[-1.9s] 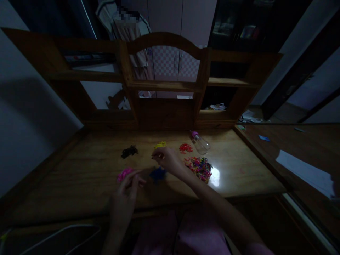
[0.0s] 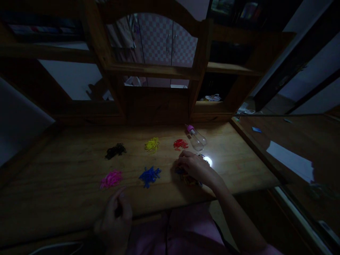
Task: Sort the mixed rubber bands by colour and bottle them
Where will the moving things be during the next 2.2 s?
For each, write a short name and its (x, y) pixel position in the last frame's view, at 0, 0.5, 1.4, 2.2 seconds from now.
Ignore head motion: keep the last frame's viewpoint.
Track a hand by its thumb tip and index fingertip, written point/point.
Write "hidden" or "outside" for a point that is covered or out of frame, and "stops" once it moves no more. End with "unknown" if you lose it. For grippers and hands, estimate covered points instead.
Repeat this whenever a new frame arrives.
black rubber band: hidden hidden (197, 155) (194, 166)
left hand: (124, 196)/(122, 189) (124, 193)/(124, 188) (142, 183)/(145, 180) (192, 169)/(194, 168)
right hand: (185, 164)/(176, 165) (184, 159)/(182, 162) (201, 155)/(198, 155) (201, 168)/(197, 166)

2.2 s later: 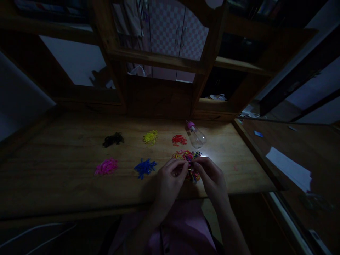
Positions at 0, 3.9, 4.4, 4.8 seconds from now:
black rubber band: (190, 163) (207, 162) (207, 163) (181, 150)
right hand: (197, 165)/(193, 163) (212, 165)/(212, 163) (212, 165)/(211, 163) (184, 152)/(182, 149)

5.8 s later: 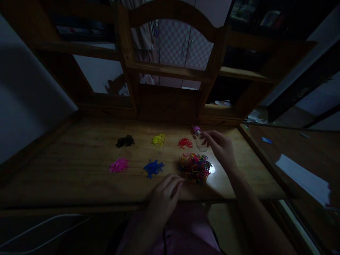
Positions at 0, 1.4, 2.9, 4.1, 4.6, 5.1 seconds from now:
black rubber band: hidden hidden (187, 167) (138, 137) (122, 137) hidden
yellow rubber band: hidden hidden (189, 165) (196, 171) (190, 169) (168, 149)
left hand: (180, 184)/(186, 182) (180, 165)/(184, 165) (188, 169)/(188, 166) (141, 143)/(140, 140) (121, 137)/(123, 135) (123, 136)/(124, 132)
right hand: (205, 135)/(200, 136) (225, 170)/(220, 170) (192, 169)/(191, 166) (197, 171)/(198, 171) (192, 169)/(191, 169) (169, 149)/(170, 149)

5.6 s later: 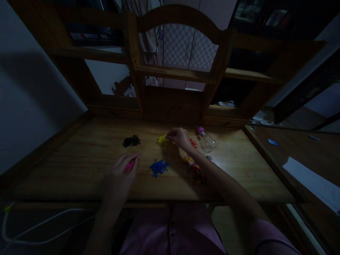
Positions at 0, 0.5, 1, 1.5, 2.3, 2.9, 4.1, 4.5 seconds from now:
left hand: (139, 159)/(140, 155) (147, 174)/(148, 171) (146, 177)/(146, 171) (143, 177)/(143, 175) (194, 159)/(196, 156) (199, 158)/(203, 157) (201, 160)/(201, 160) (198, 165)/(194, 163)
right hand: (167, 137)/(167, 137) (167, 138)/(165, 136) (144, 153)/(140, 153) (178, 131)/(176, 131) (232, 169)/(228, 169) (234, 170)/(229, 170) (233, 169)/(229, 170) (213, 179)/(209, 173)

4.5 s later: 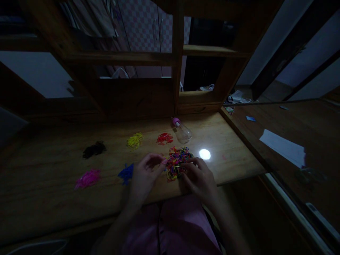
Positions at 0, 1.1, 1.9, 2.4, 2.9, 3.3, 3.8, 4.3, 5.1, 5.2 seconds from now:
small bunch of pink rubber bands: hidden hidden (157, 178) (159, 180) (160, 186) hidden hidden hidden hidden hidden
left hand: (167, 163)/(164, 161) (155, 161)/(149, 171) (164, 164)/(168, 157) (167, 168)/(166, 161) (163, 169)/(166, 167) (147, 174)/(135, 195) (142, 175)/(135, 193) (141, 176)/(135, 193) (144, 176)/(140, 194) (144, 176)/(140, 194)
right hand: (186, 172)/(183, 167) (182, 166)/(179, 165) (183, 159)/(184, 157) (180, 160)/(183, 155) (178, 170)/(174, 166) (179, 160)/(171, 157) (179, 160)/(178, 158) (183, 165)/(181, 164) (180, 169)/(176, 170) (181, 168)/(178, 168)

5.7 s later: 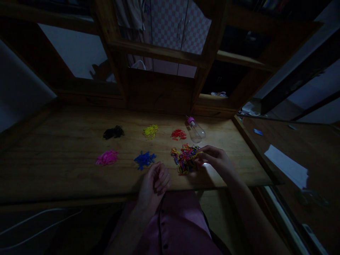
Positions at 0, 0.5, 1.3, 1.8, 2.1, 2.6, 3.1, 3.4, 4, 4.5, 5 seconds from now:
yellow rubber band: (194, 157) (186, 143) hidden hidden hidden hidden hidden hidden hidden hidden hidden
red rubber band: hidden hidden hidden hidden hidden hidden hidden hidden (199, 164) (207, 159) (203, 159)
left hand: (162, 163)/(159, 178) (162, 163)/(158, 178) (80, 162)/(93, 152) (63, 149)/(104, 142) (160, 151)/(164, 147) (175, 155)/(181, 156) (183, 152)/(182, 153) (184, 152)/(184, 146) (179, 161)/(180, 156) (182, 160)/(189, 154) (184, 159)/(191, 153)
right hand: (200, 155)/(199, 154) (188, 142)/(188, 141) (182, 130)/(178, 127) (227, 152)/(222, 149) unknown

